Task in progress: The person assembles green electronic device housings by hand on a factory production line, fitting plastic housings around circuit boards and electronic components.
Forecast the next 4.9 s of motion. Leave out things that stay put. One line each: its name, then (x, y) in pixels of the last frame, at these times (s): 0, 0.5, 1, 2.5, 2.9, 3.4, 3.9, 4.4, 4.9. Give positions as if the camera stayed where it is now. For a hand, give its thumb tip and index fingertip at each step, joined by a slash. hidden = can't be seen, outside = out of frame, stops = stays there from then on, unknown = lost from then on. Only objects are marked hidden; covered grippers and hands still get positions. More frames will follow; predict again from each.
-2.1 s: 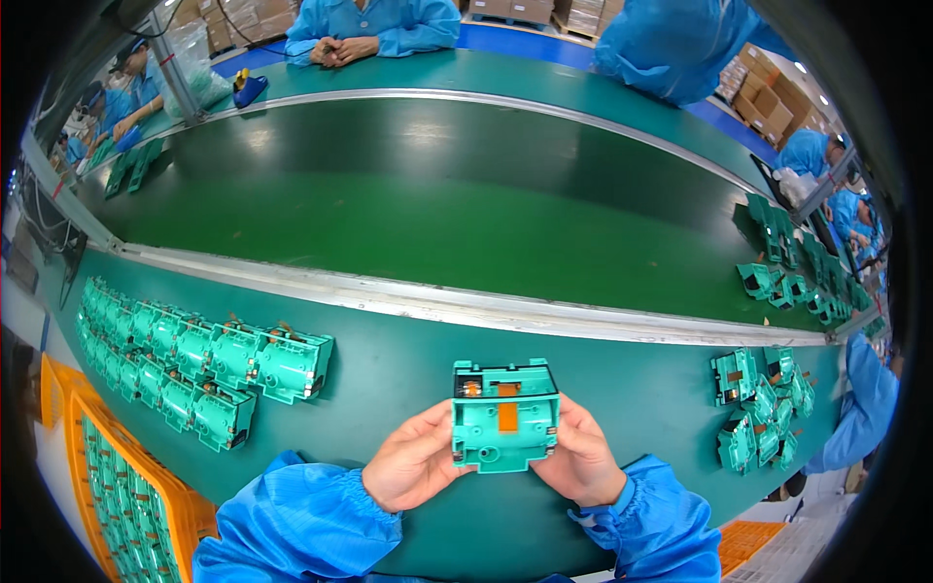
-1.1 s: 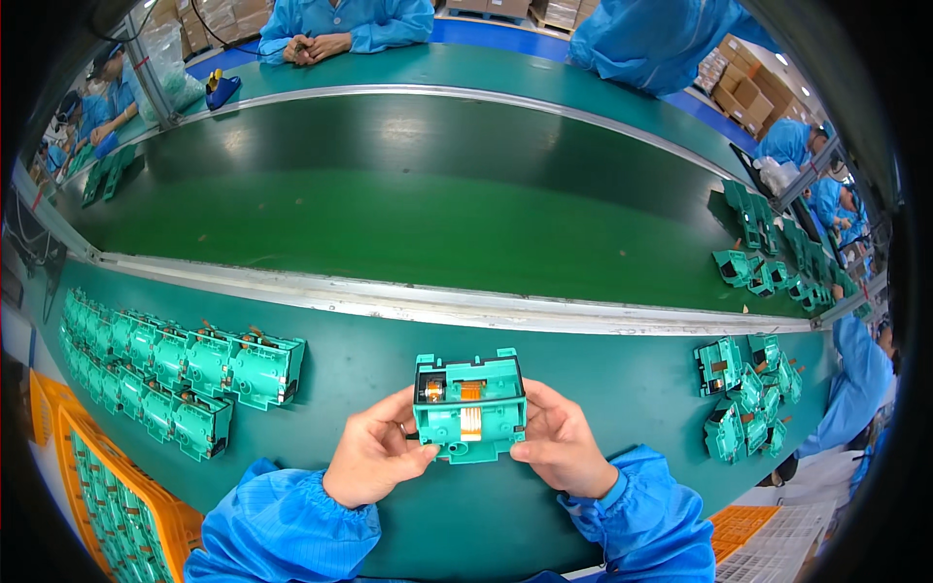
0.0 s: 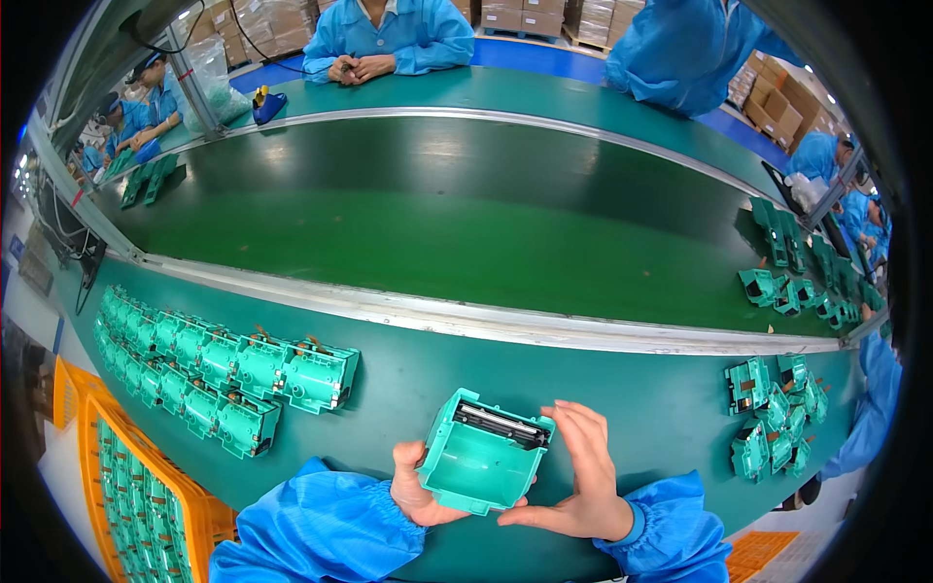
green plastic housing with ribbon cable: (484, 453) (328, 456) (295, 439) stops
green plastic housing with ribbon cable: (760, 286) (760, 286) (760, 286) (575, 450) (528, 425) (531, 428) (529, 432) (529, 437) (518, 425)
left hand: (407, 434)/(506, 429) (353, 491)/(289, 429) (323, 443)/(259, 398) (505, 479)/(515, 424) (470, 428)/(502, 397) (481, 427)/(501, 389) (478, 432)/(499, 392) (494, 474)/(493, 393) (514, 480)/(488, 387)
right hand: (496, 521)/(550, 409) (521, 499)/(557, 405) (719, 462)/(762, 416) (534, 498)/(599, 402) (573, 429)/(555, 383) (575, 440)/(568, 392) (572, 445)/(571, 406) (572, 458)/(575, 417) (533, 483)/(548, 423)

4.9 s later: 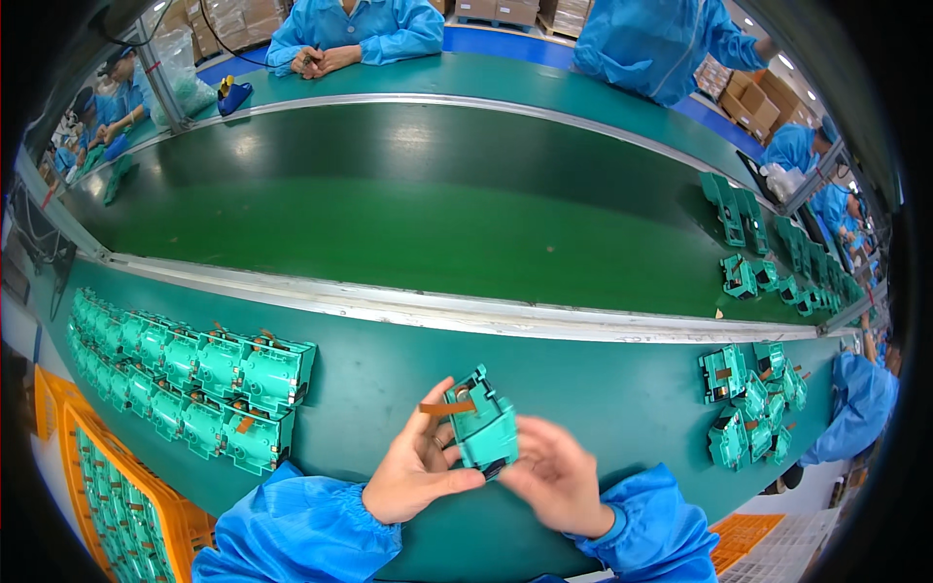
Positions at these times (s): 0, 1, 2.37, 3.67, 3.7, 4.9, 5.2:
green plastic housing with ribbon cable: (480, 423) (472, 448) (335, 385) stops
green plastic housing with ribbon cable: (738, 275) (738, 275) (721, 273) (468, 455) (468, 455) (484, 427) (486, 430)
left hand: (481, 479)/(451, 380) (442, 464)/(461, 399) (410, 425)/(378, 379) (401, 429)/(489, 425) (400, 429)/(487, 425) (437, 455)/(436, 385) (437, 456)/(439, 386)
right hand: (501, 482)/(514, 419) (488, 501)/(534, 395) (714, 277)/(737, 269) (485, 500)/(516, 419) (483, 501)/(514, 420) (536, 450)/(518, 377) (537, 446)/(510, 382)

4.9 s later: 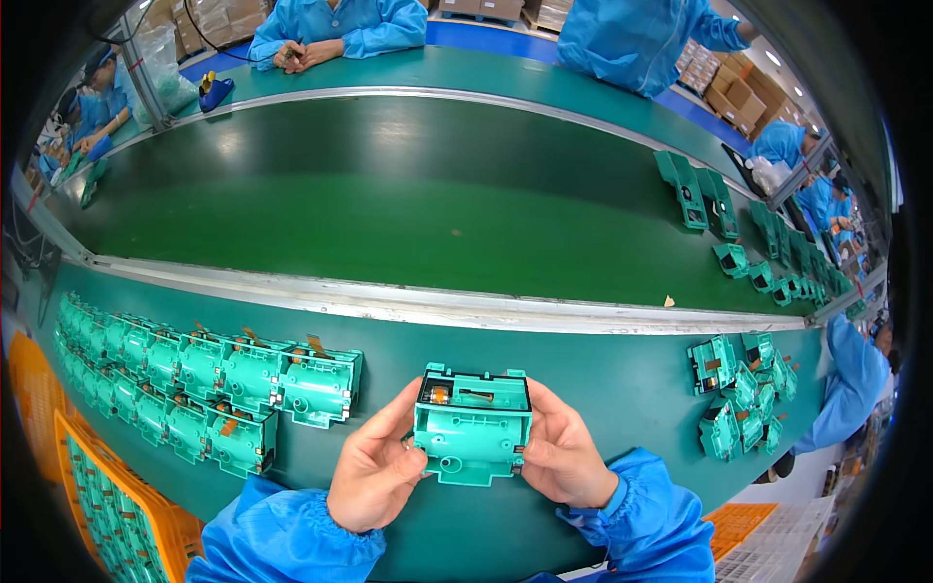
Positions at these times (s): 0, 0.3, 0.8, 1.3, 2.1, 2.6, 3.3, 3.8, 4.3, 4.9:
green plastic housing with ribbon cable: (472, 424) (475, 428) (467, 416) (478, 424) (341, 490) (307, 459) stops
green plastic housing with ribbon cable: (730, 259) (730, 259) (730, 259) (730, 259) (730, 259) (730, 259) (709, 256) (658, 234) (481, 446) (492, 437)
left hand: (425, 454)/(422, 382) (424, 455)/(425, 383) (419, 446)/(409, 376) (431, 459)/(430, 384) (361, 522)/(303, 472) (359, 497)/(328, 449) (444, 504)/(439, 453) (496, 497)/(501, 444) (433, 443)/(469, 417) (433, 443)/(454, 402)
right hand: (526, 447)/(506, 373) (527, 443)/(498, 378) (502, 456)/(504, 371) (531, 444)/(510, 378) (387, 520)/(370, 459) (449, 464)/(441, 403) (696, 265)/(734, 249) (655, 268)/(686, 212) (543, 432)/(539, 378) (545, 436)/(531, 385)

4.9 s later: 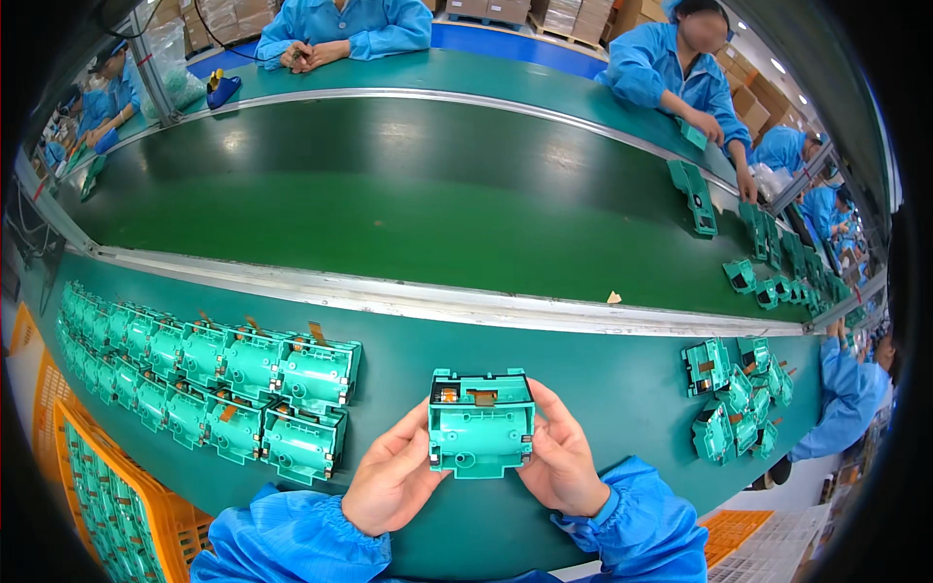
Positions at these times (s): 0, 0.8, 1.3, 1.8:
green plastic housing with ribbon cable: (481, 423) (483, 417) (470, 434) (498, 442)
left hand: (426, 432)/(448, 393) (443, 443)/(449, 393) (490, 489)/(441, 400) (496, 437)/(475, 388)
right hand: (536, 428)/(524, 378) (525, 443)/(527, 384) (507, 482)/(519, 430) (562, 429)/(552, 402)

